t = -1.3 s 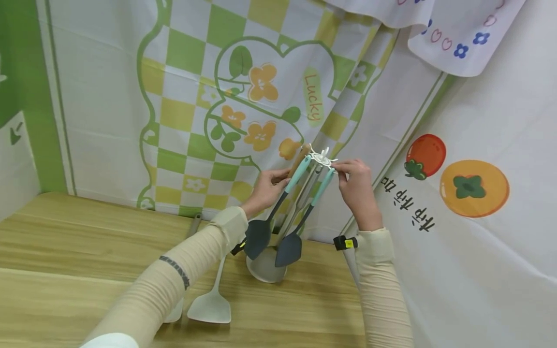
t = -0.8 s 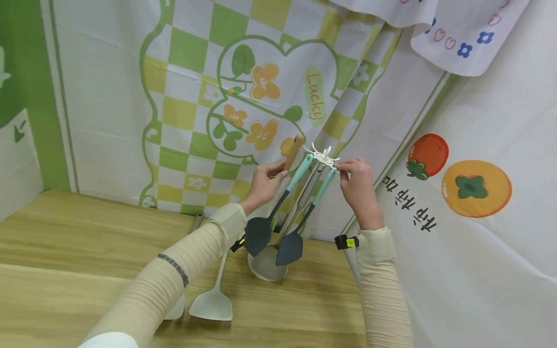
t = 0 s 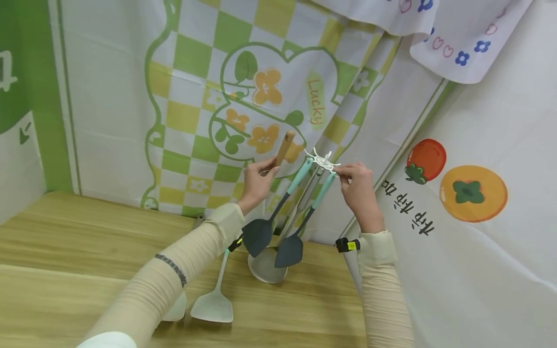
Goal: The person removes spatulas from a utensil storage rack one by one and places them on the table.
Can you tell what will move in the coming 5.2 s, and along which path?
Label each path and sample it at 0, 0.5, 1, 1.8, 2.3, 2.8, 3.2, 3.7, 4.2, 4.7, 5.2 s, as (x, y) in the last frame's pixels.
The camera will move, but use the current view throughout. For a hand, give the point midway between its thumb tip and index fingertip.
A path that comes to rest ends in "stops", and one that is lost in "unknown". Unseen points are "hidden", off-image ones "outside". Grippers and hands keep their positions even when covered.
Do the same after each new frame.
white spatula with wooden handle: (265, 184) (252, 180) (232, 186) (196, 194) (175, 197) (157, 204) (153, 212) (147, 224) (143, 231) (145, 232) (146, 236)
left hand: (272, 162) (258, 158) (238, 159) (203, 160) (183, 161) (165, 164) (162, 172) (160, 181) (155, 186) (154, 189) (158, 193)

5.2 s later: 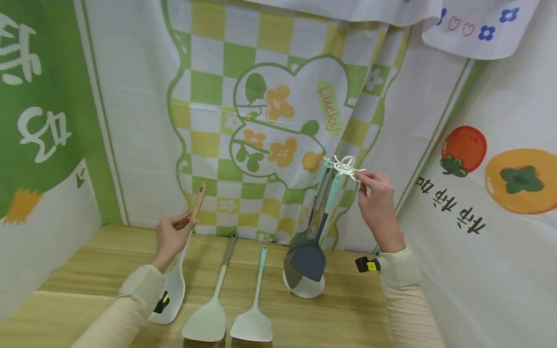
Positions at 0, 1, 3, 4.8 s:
white spatula with wooden handle: (181, 256) (178, 272) (176, 280) (175, 280)
left hand: (189, 214) (187, 230) (177, 248) (190, 233)

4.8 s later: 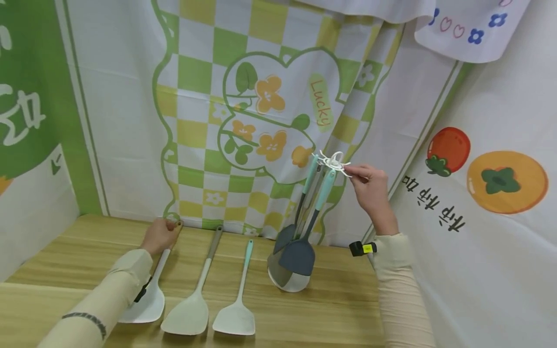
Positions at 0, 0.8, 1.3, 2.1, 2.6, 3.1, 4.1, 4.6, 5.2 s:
white spatula with wooden handle: (157, 275) (115, 294) stops
dark spatula with teal handle: (299, 206) (299, 206) (299, 206) (292, 207) (291, 208) (282, 203) (246, 203) (233, 204) (208, 203)
left hand: (175, 226) (251, 200) (286, 187) (297, 185) (295, 182) (285, 178) (249, 175) (236, 174) (211, 172)

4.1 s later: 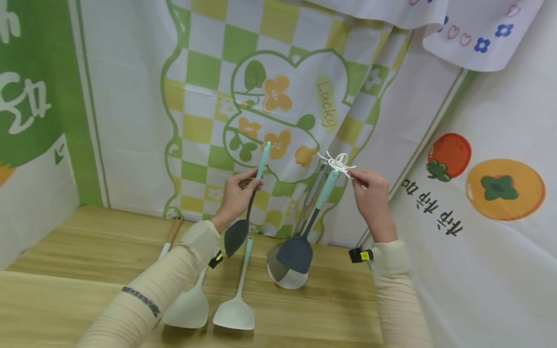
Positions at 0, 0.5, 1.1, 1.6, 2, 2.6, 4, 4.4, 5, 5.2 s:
dark spatula with teal handle: (251, 201) (238, 202) (214, 200) (199, 199) (190, 199) (176, 200) (136, 208) (126, 211) (121, 220) (118, 223)
left hand: (253, 173) (240, 171) (216, 169) (200, 167) (191, 166) (176, 167) (136, 173) (125, 176) (124, 183) (121, 185)

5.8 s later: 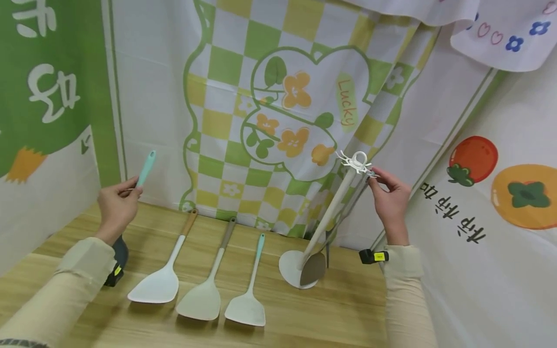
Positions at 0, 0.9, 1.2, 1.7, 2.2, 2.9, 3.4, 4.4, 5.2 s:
dark spatula with teal handle: (129, 215) (122, 231) (123, 236) (130, 233) (127, 237) hidden hidden (125, 247) (125, 247)
left hand: (135, 181) (136, 198) (139, 206) (145, 212) (141, 218) unknown
right hand: (361, 173) (360, 173) (360, 173) (361, 173) (360, 173) (360, 174) (361, 174) (362, 177) (344, 205)

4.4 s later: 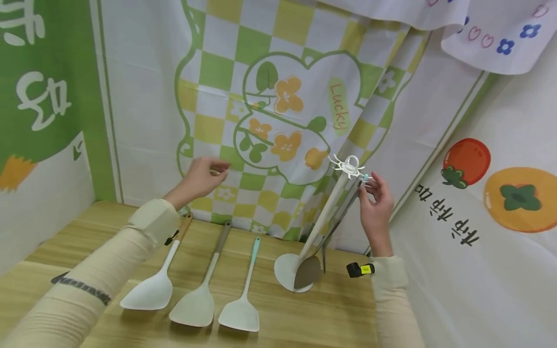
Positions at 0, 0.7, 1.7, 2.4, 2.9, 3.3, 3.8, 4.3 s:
dark spatula with teal handle: (338, 224) (338, 224) (340, 220) (342, 219) (346, 217) (350, 222) (354, 232) (352, 249)
left hand: (223, 169) (318, 160) (315, 171) (317, 170) stops
right hand: (355, 180) (338, 208) (337, 207) (342, 204) (344, 202) (347, 207) (350, 214) (348, 227)

